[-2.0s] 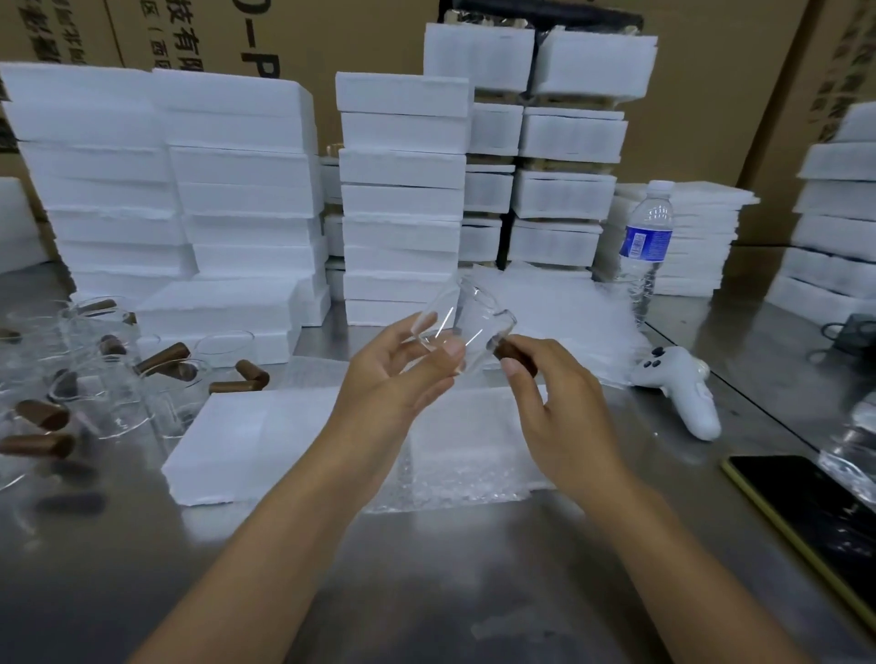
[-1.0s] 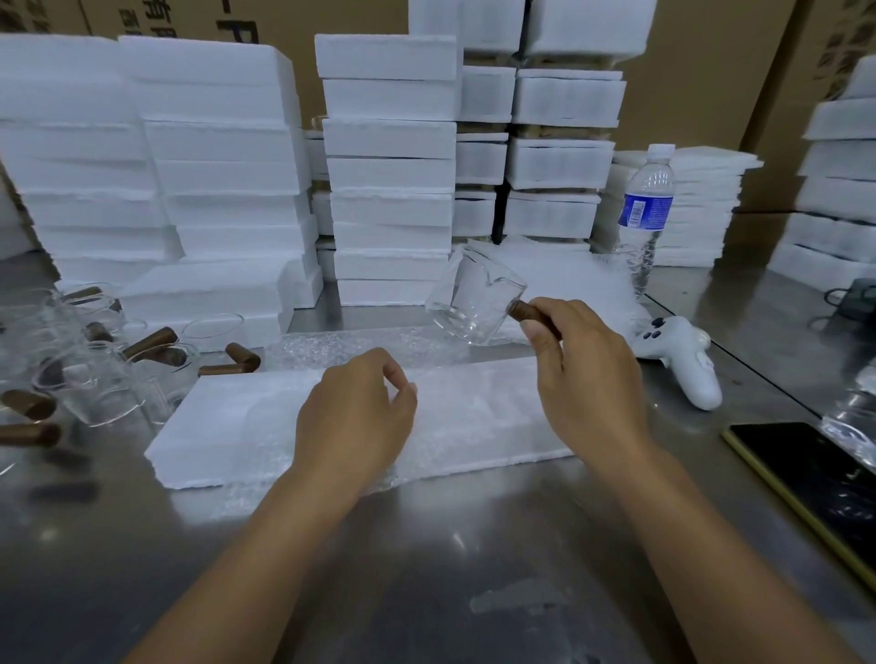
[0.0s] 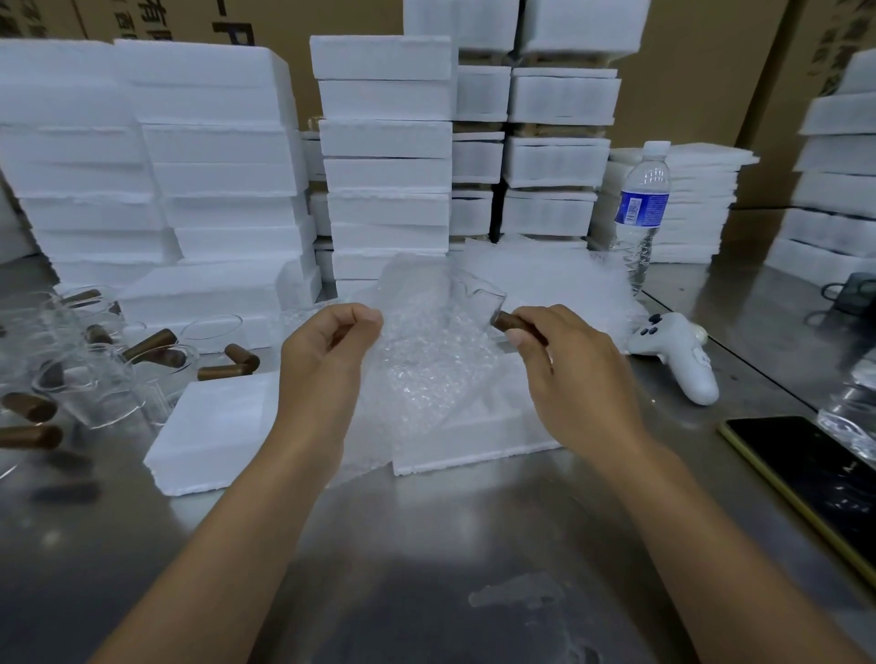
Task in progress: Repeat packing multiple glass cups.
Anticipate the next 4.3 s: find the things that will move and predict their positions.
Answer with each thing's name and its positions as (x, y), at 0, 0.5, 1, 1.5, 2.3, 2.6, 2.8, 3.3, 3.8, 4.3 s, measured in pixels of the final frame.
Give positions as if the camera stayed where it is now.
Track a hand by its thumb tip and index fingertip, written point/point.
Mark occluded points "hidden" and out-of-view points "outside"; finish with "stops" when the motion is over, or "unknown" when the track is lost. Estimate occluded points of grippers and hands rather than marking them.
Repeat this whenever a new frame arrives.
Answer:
glass cup with wooden handle: (463, 304) (419, 314) (453, 279) (458, 275) (425, 329) (426, 334) (391, 332) (360, 338) (399, 355) (403, 341)
clear bubble wrap sheet: (411, 359) (394, 314) (445, 296) (459, 298) (483, 363) (481, 368) (453, 338) (415, 302) (456, 304) (441, 262)
left hand: (373, 314)/(382, 318) (452, 324)/(445, 327) (489, 351)/(483, 350) (379, 286)/(367, 266) (472, 355)/(434, 311) (425, 316)/(432, 308) (391, 304)/(421, 301) (342, 292)/(376, 285) (385, 300)/(421, 298) (378, 296)/(412, 284)
right hand: (514, 324)/(506, 317) (461, 348)/(467, 369) (470, 352)/(471, 358) (484, 343)/(476, 335) (501, 398)/(520, 426) (490, 398)/(491, 396) (534, 280)/(466, 335) (509, 320)/(510, 332) (582, 265)/(587, 250) (462, 335)/(461, 330)

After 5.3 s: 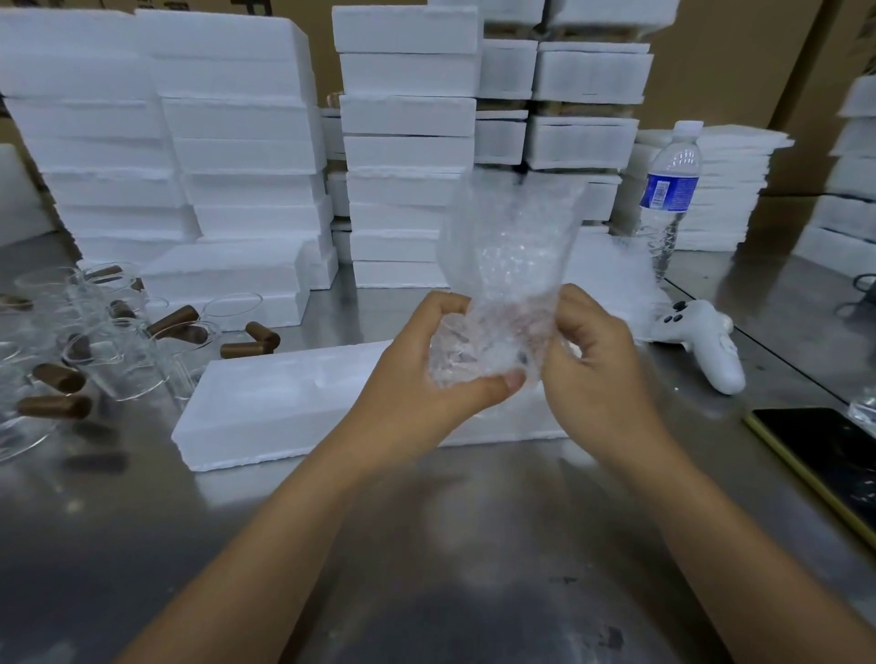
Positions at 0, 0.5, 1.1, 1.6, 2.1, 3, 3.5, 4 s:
glass cup with wooden handle: (479, 342) (475, 356) (490, 366) (465, 366) (503, 392) (454, 340) (468, 356) (462, 364)
clear bubble wrap sheet: (504, 281) (499, 311) (497, 350) (471, 355) (505, 388) (464, 335) (476, 354) (471, 363)
left hand: (526, 378)/(494, 308) (528, 381)/(500, 339) (540, 399)/(505, 299) (534, 400)/(497, 322) (535, 417)/(533, 323) (484, 357)/(446, 290) (462, 384)/(441, 292) (394, 342)/(415, 294)
right hand: (514, 314)/(493, 315) (540, 300)/(522, 306) (487, 349)/(494, 314) (498, 304)/(502, 301) (492, 366)/(497, 312) (532, 306)/(532, 301) (540, 327)/(536, 333) (573, 329)/(578, 306)

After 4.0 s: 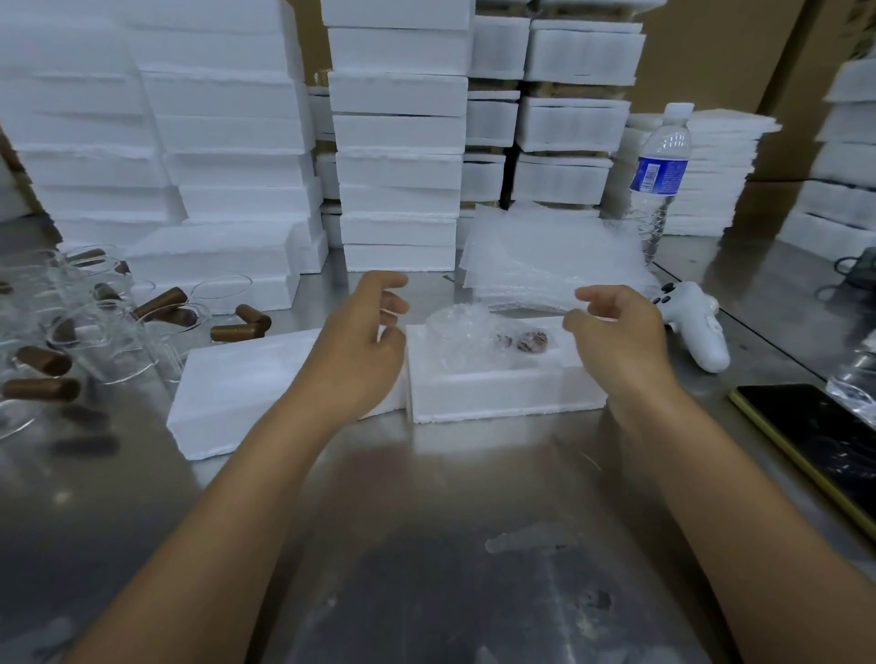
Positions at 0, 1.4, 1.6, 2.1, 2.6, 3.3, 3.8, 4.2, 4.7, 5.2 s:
white foam box lid: (274, 390) (414, 211) (464, 284) (493, 307) (494, 320) (496, 330) (412, 317) (355, 299) (361, 249) (379, 239)
white foam box base: (506, 376) (506, 376) (506, 376) (506, 376) (506, 376) (483, 397) (380, 378) (292, 351) (319, 282) (339, 273)
left hand: (387, 322)/(408, 274) (304, 247)/(307, 205) (359, 296)/(369, 264) (362, 274)/(388, 293) (387, 297)/(400, 308) (397, 310)/(408, 322) (323, 291)/(324, 299) (304, 280)/(299, 270) (343, 339)/(364, 317) (379, 345)/(397, 350)
right hand: (565, 309)/(569, 286) (599, 267)/(580, 287) (620, 241)/(574, 259) (575, 266)/(556, 281) (568, 286)/(552, 298) (562, 304)/(553, 315) (478, 317)/(539, 258) (403, 362)/(402, 294) (373, 289)/(381, 233) (383, 274)/(401, 226)

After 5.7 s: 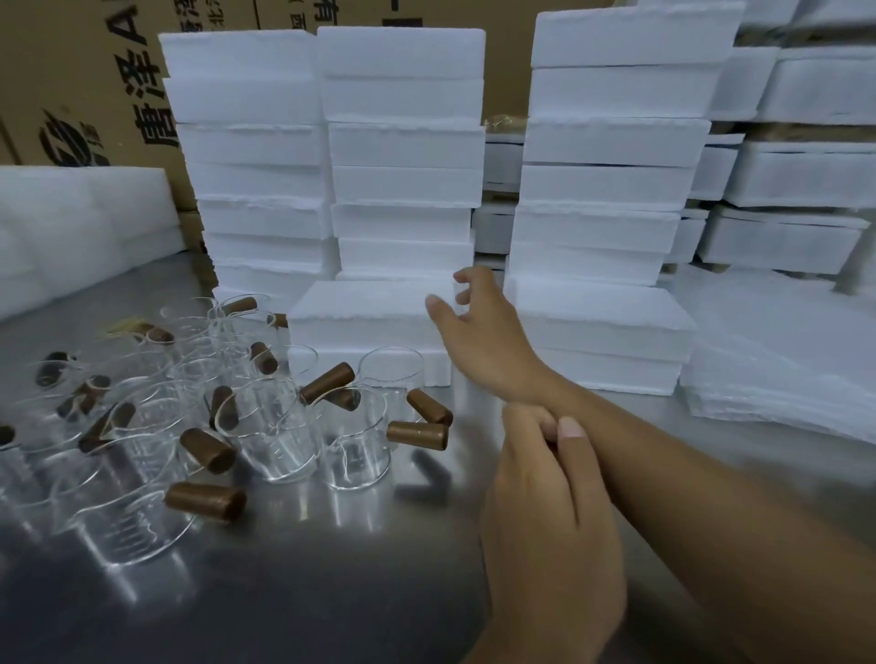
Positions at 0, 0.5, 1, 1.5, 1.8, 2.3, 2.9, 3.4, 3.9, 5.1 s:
white foam box lid: (372, 315) (362, 309) (359, 310) (356, 296) (346, 301) (342, 302) (334, 260) (336, 263) (350, 213) (851, 545)
white foam box base: (372, 367) (361, 365) (358, 367) (354, 363) (347, 365) (343, 361) (336, 325) (339, 337) (344, 278) outside
left hand: (567, 413)/(586, 452) (545, 408)/(563, 437) (530, 403)/(552, 444) (534, 403)/(552, 442) (536, 401)/(561, 441) (530, 400)/(557, 441) (539, 405)/(573, 443) (544, 406)/(575, 442) (534, 404)/(568, 439) (810, 542)/(735, 424)
right hand: (428, 293)/(450, 271) (382, 309)/(425, 329) (390, 310)/(425, 337) (386, 294)/(426, 308) (387, 291)/(427, 313) (387, 289)/(418, 342) (392, 261)/(417, 326) (391, 250)/(430, 312) (403, 221)/(424, 290) outside

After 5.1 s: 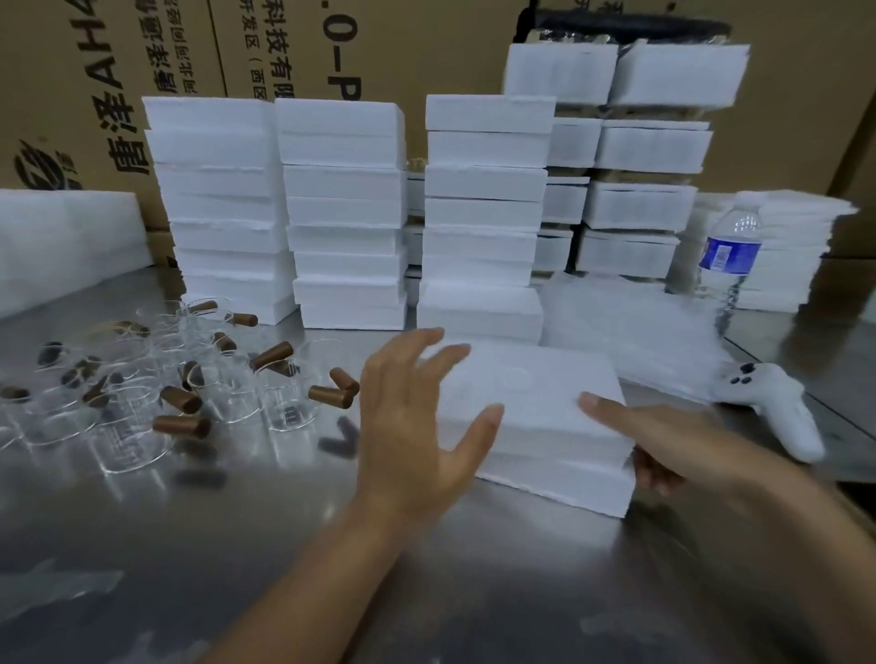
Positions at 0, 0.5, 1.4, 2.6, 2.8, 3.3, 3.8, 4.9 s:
white foam box lid: (527, 400) (520, 391) (363, 421) (330, 450) stops
white foam box base: (541, 476) (565, 467) (560, 415) (558, 438) (542, 435) stops
glass cup with wooden handle: (320, 368) (320, 368) hidden hidden hidden hidden (479, 308) (584, 369)
left hand: (493, 392)/(462, 338) (487, 441)/(495, 391) (398, 427)/(382, 429) (352, 347)/(347, 340) (353, 355)/(348, 356) (386, 361)/(367, 376) (547, 334)/(534, 340) (585, 365)/(553, 328)
right hand: (582, 396)/(596, 452) (637, 357)/(604, 442) (615, 418)/(631, 433) (621, 394)/(627, 392) (628, 391)/(634, 377) (632, 392)/(637, 378) (569, 412)/(585, 352) (578, 376)/(570, 346)

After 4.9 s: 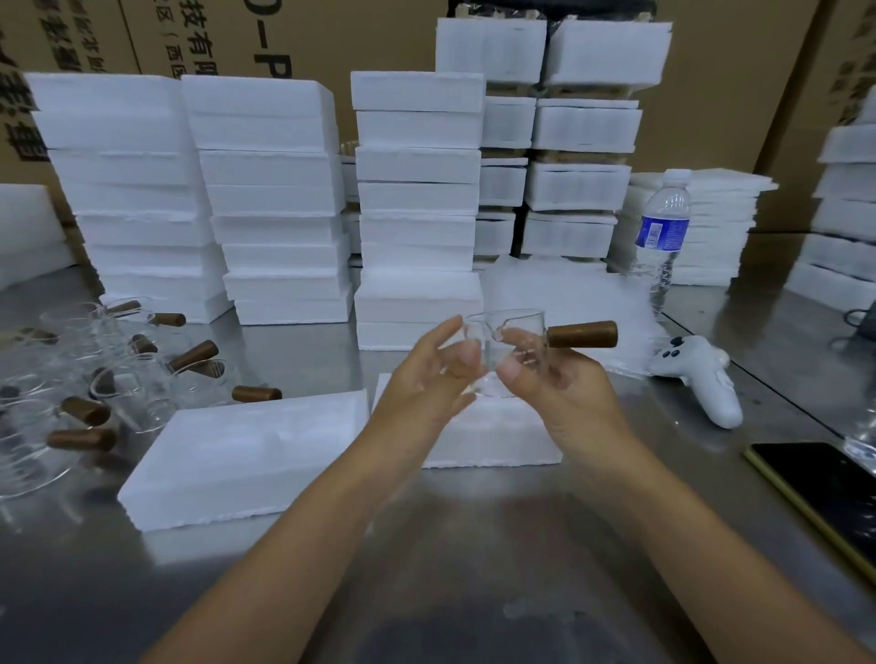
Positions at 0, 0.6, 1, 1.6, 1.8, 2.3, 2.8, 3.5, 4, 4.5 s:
white foam box base: (486, 424) (486, 424) (486, 424) (486, 424) (486, 424) (486, 424) (486, 424) (486, 424) (480, 446) (478, 435)
glass cup with wooden handle: (506, 350) (404, 321) (391, 311) (392, 304) (373, 287) (327, 269) (464, 342) (529, 297) stops
clear bubble wrap sheet: hidden (562, 307) (562, 307) (540, 293) (497, 253) (449, 387) (460, 392) (439, 392) (461, 413) (440, 394)
left hand: (490, 347)/(477, 311) (400, 307)/(414, 297) (377, 304)/(403, 290) (368, 290)/(406, 283) (336, 269)/(396, 266) (290, 269)/(366, 252) (476, 338)/(472, 305) (510, 400)/(495, 391) (531, 432)/(501, 458) (495, 384)/(470, 417)
right hand: (494, 358)/(492, 328) (551, 309)/(551, 315) (577, 322)/(587, 301) (567, 264)/(566, 270) (527, 265)/(522, 270) (471, 411)/(465, 408) (521, 353)/(520, 318) (579, 331)/(583, 305) stops

